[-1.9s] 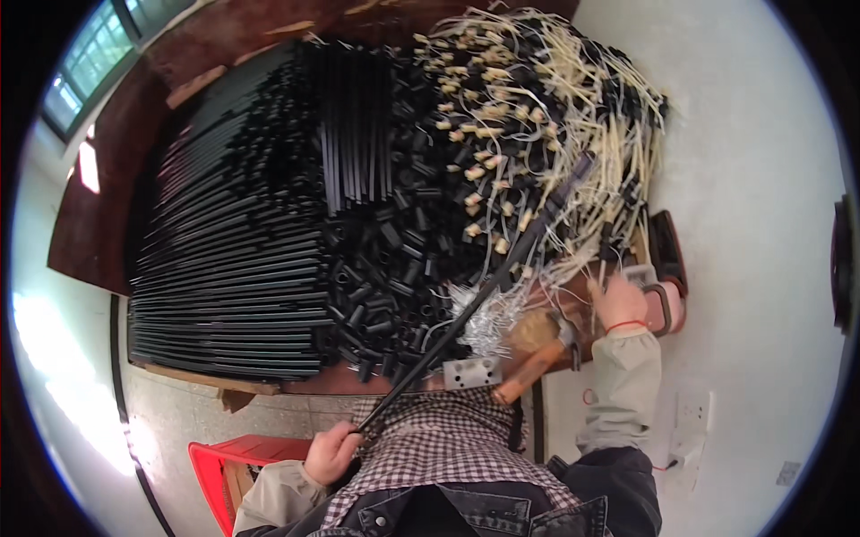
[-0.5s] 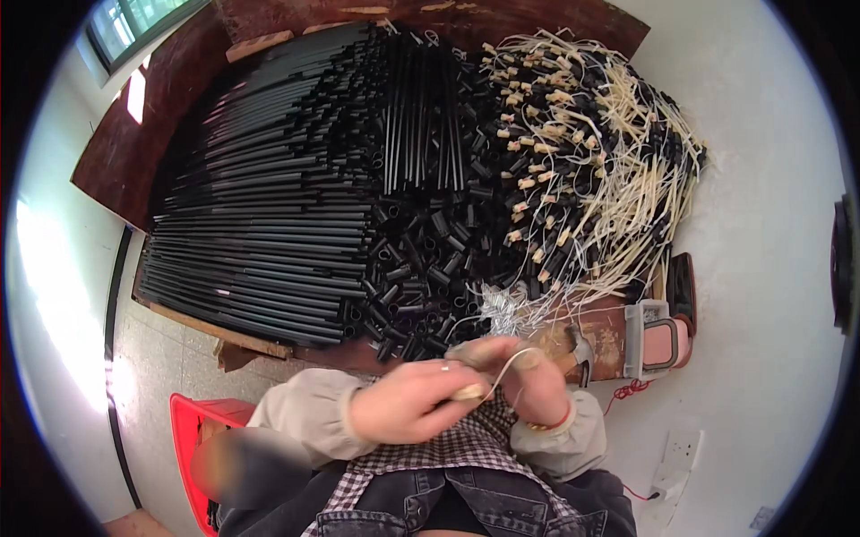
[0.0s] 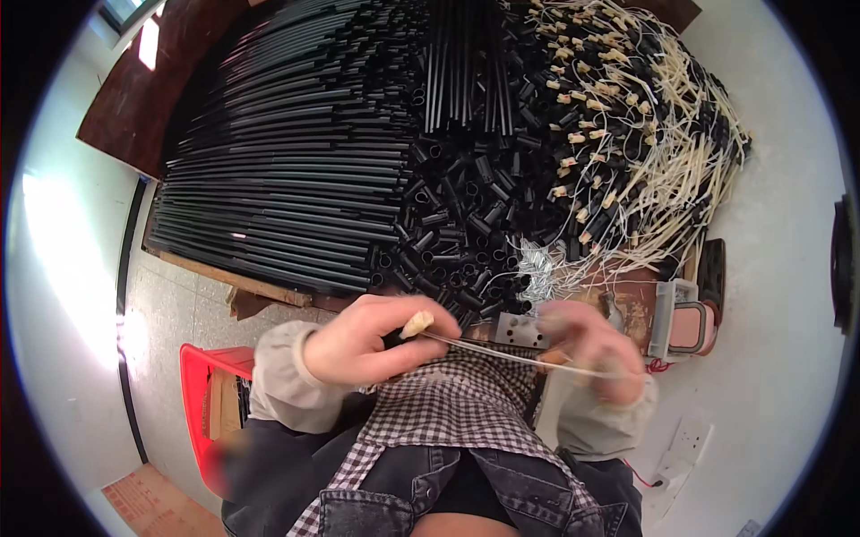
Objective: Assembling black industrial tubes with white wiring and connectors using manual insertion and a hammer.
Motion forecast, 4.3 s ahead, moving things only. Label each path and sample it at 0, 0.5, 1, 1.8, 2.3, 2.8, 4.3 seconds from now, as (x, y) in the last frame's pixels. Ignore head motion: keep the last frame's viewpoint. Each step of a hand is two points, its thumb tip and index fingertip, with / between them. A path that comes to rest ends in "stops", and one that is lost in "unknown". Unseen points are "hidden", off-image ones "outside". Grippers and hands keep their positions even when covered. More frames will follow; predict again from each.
long black tube: hidden hidden hidden hidden hidden (272, 222) (448, 373)
white rod with connector and cord: (418, 325) (449, 345) (454, 322) (453, 379) (466, 382) (593, 330) (530, 355)
left hand: (424, 332)/(450, 319) (457, 373)/(473, 345) (453, 335)/(472, 292) (472, 390)/(470, 381) (340, 192)/(350, 171) (346, 226)/(353, 205) (465, 397)/(487, 371)
right hand: (603, 362)/(569, 385) (539, 335)/(535, 284) (479, 367)/(474, 356) (487, 364)/(494, 353) (503, 410)/(512, 378) (670, 369)/(664, 341) (509, 367)/(517, 350)

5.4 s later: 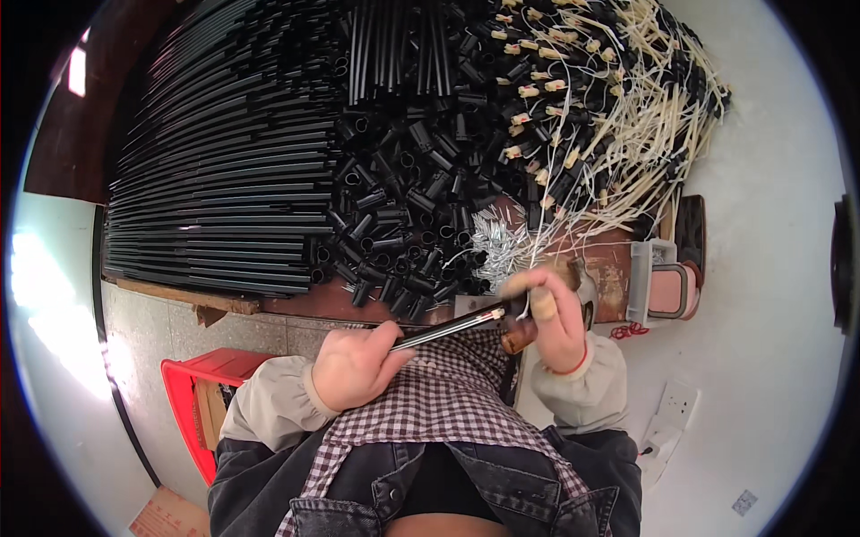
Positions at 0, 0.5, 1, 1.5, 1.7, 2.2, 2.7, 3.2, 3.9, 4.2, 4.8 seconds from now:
long black tube: (400, 345) (417, 335) (365, 348) (368, 347) (366, 345) (366, 346) (364, 334) (363, 338) (474, 174) outside hidden
wooden-handled claw hammer: (527, 329) (527, 329) (527, 329) (527, 329) (527, 329) (577, 302) (574, 353) (600, 327) (579, 313) stops
white rod with connector and cord: hidden hidden hidden hidden hidden hidden hidden hidden (626, 212) (581, 287) (437, 280)
short black plastic sleeve: (517, 305) (491, 309) (489, 311) (494, 310) (493, 308) (494, 309) (489, 310) (492, 317) outside hidden hidden
left hand: (405, 352)/(392, 342) (418, 354)/(403, 349) (415, 338)/(404, 333) (419, 337)/(406, 333) (417, 334)/(404, 332) (419, 333)/(405, 333) (415, 329)/(402, 325) (414, 343)/(410, 323) (335, 384)/(356, 379) (413, 55)/(391, 61) (429, 275)/(472, 276)
right hand: (528, 292)/(511, 283) (493, 294)/(497, 292) (521, 254)/(519, 248) (522, 306)/(523, 298) (510, 306)/(508, 298) (514, 318)/(523, 288) (543, 383)/(563, 347) (580, 355)/(579, 334) (624, 219)/(631, 203) (576, 286)/(573, 245) (497, 324)/(451, 285)

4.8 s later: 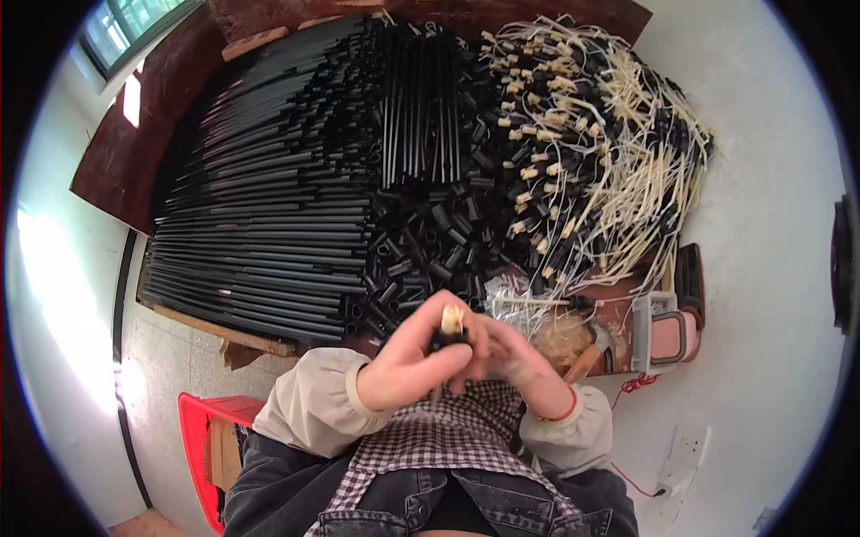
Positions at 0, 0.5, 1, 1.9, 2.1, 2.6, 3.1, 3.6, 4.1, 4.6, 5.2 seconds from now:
long black tube: hidden hidden hidden hidden hidden hidden (259, 293) (273, 303) (288, 360) (385, 397) (402, 398)
white rod with connector and cord: (450, 326) (395, 348) (395, 390) (428, 365) (418, 386) (419, 424) (451, 413) (585, 363) (633, 372) (520, 362) (530, 356)
left hand: (443, 319)/(476, 322) (400, 365)/(388, 282) (418, 404)/(399, 304) (412, 369)/(435, 337) (410, 387)/(433, 367) (435, 439)/(442, 427) (319, 287)/(325, 262) (339, 325)/(350, 299) (347, 381)/(357, 347) (422, 405)/(445, 364) (438, 406)/(465, 362)
right hand: (497, 362)/(463, 335) (439, 380)/(429, 368) (439, 395)/(426, 389) (460, 381)/(458, 372) (455, 373)/(468, 377) (447, 410)/(441, 398) (492, 421)/(494, 396) (664, 382)/(664, 353) (709, 370)/(700, 355) (547, 350)/(541, 336) (559, 352)/(556, 336)

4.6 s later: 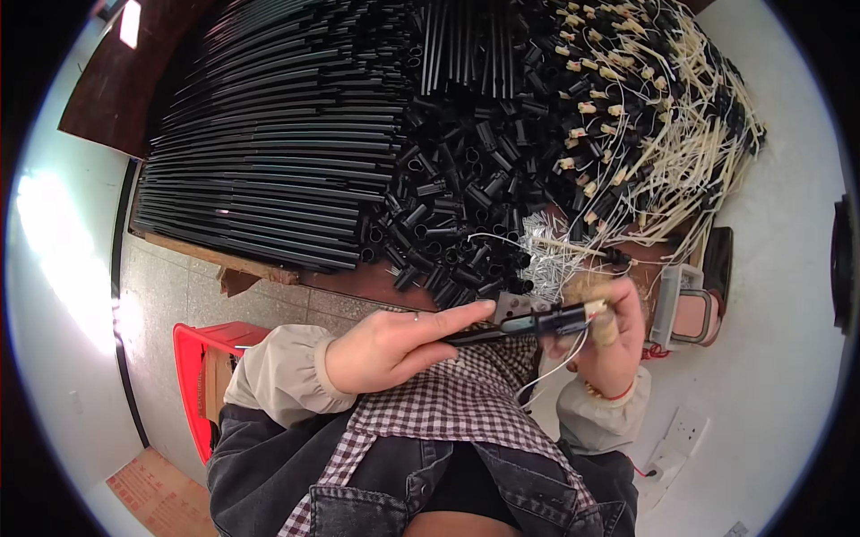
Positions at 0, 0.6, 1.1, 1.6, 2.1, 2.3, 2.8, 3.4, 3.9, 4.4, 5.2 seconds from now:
long black tube: (403, 344) (421, 345) (415, 337) (458, 368) (427, 352) (421, 349) (469, 362) (403, 339) (400, 335) (396, 335) (411, 324)
wooden-handled claw hammer: (605, 327) (605, 327) (605, 327) (605, 327) (605, 327) (605, 327) (605, 327) (605, 327) (605, 327) (605, 327) (630, 336)
white rod with connector and cord: (564, 320) (572, 313) (551, 336) (519, 364) (525, 330) (523, 326) hidden hidden hidden hidden hidden
short black plastic sleeve: hidden hidden hidden hidden (524, 260) (559, 261) (560, 345) (525, 321) (529, 314) stops
left hand: (444, 356)/(478, 310) (460, 357)/(499, 310) (455, 350)/(493, 313) (474, 380)/(492, 353) (435, 362)/(429, 349) (432, 357)/(425, 344) (476, 372)/(460, 363) (451, 342)/(439, 335) (454, 335)/(441, 330) (455, 333)/(439, 330) (455, 325)/(440, 321)
right hand: (598, 311)/(589, 293) (605, 315)/(600, 295) (573, 353)/(584, 328) (514, 379)/(523, 348) (533, 268)/(530, 246) (551, 263)/(560, 239) (544, 343)/(548, 331) (552, 275)/(555, 269) (557, 313)/(553, 306) (542, 321)/(546, 312) (598, 356)/(625, 335)

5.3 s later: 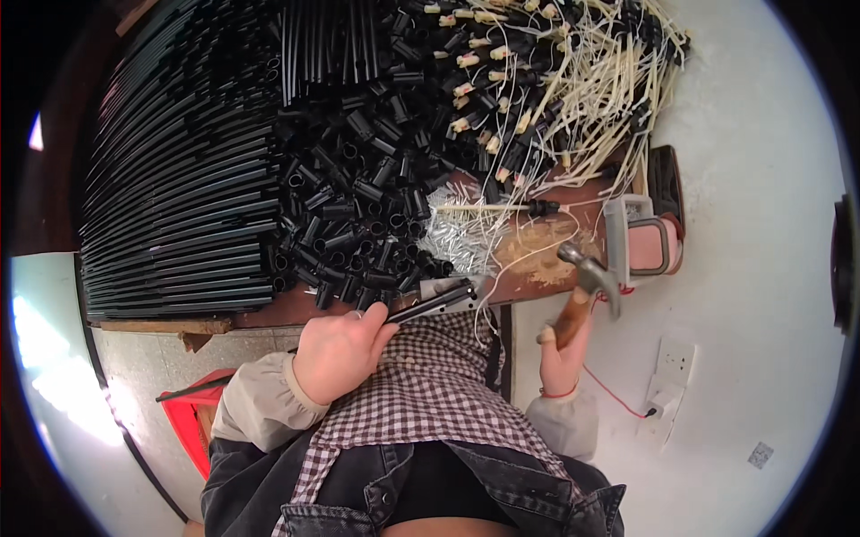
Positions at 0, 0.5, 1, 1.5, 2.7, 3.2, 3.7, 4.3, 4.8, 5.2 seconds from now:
long black tube: (339, 337) (329, 335) (492, 264) (302, 17) hidden hidden hidden hidden hidden hidden
wooden-handled claw hammer: (578, 305) (555, 311) (555, 289) stops
white rod with connector and cord: (524, 208) (524, 208) (524, 208) (564, 190) (368, 316) (375, 381) (326, 355) (362, 396) (387, 408) (410, 378)
short black plastic sleeve: (461, 291) (455, 291) (662, 156) hidden hidden hidden hidden hidden hidden hidden
left hand: (386, 327)/(369, 327) (377, 327)/(365, 318) (348, 369)/(344, 362) (310, 71)/(313, 87) (400, 346)/(386, 295) (382, 378)/(389, 344) (367, 394)/(366, 331) (389, 415)/(399, 371) (414, 435)/(403, 396) (225, 235)/(225, 220)
right hand: (549, 328)/(577, 296) (541, 352)/(541, 327) (620, 219)/(613, 176) (565, 204)/(565, 180) (377, 351)/(371, 341) (416, 323)/(433, 331) (438, 357)/(465, 351) (398, 355)/(420, 360) (408, 395)/(389, 382) (468, 386)/(463, 358)

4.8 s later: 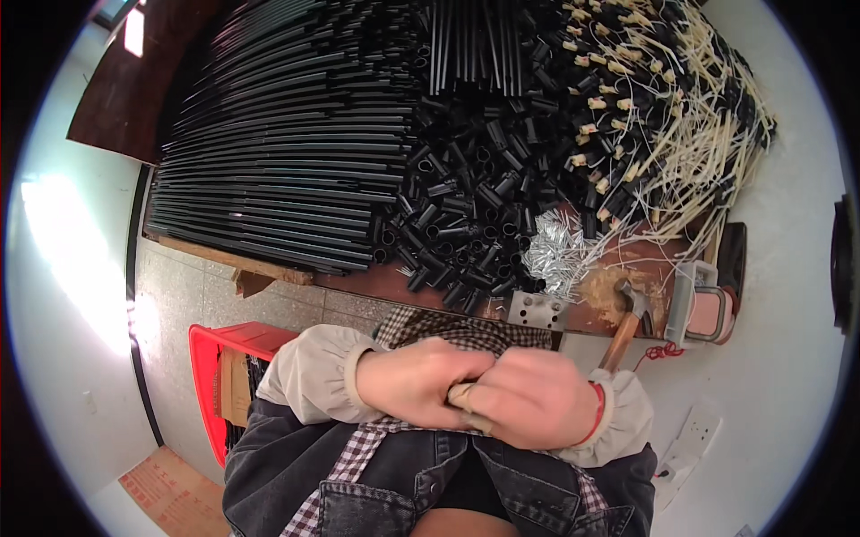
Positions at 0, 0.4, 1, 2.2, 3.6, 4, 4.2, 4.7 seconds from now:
long black tube: hidden (264, 204) (344, 270) (451, 344) (442, 314) (429, 332) stops
white rod with connector and cord: (461, 395) (490, 373) (599, 329) (541, 317) hidden hidden hidden hidden
short black plastic sleeve: hidden hidden hidden (574, 304) (528, 298) (526, 319) (540, 310) (544, 310)
left hand: (475, 428)/(478, 388) (339, 190)/(347, 176) (413, 298)/(450, 278) (455, 357)/(451, 340) (448, 324)/(444, 313) (445, 338)/(443, 326) (463, 329)/(457, 320) (463, 328)/(461, 318)
right hand: (497, 385)/(492, 366) (542, 392)/(548, 365) (656, 347)/(644, 321) (560, 297)/(569, 289) (636, 274)/(635, 261) (662, 271)/(667, 264) (640, 282)/(650, 260) (572, 279)/(571, 263)

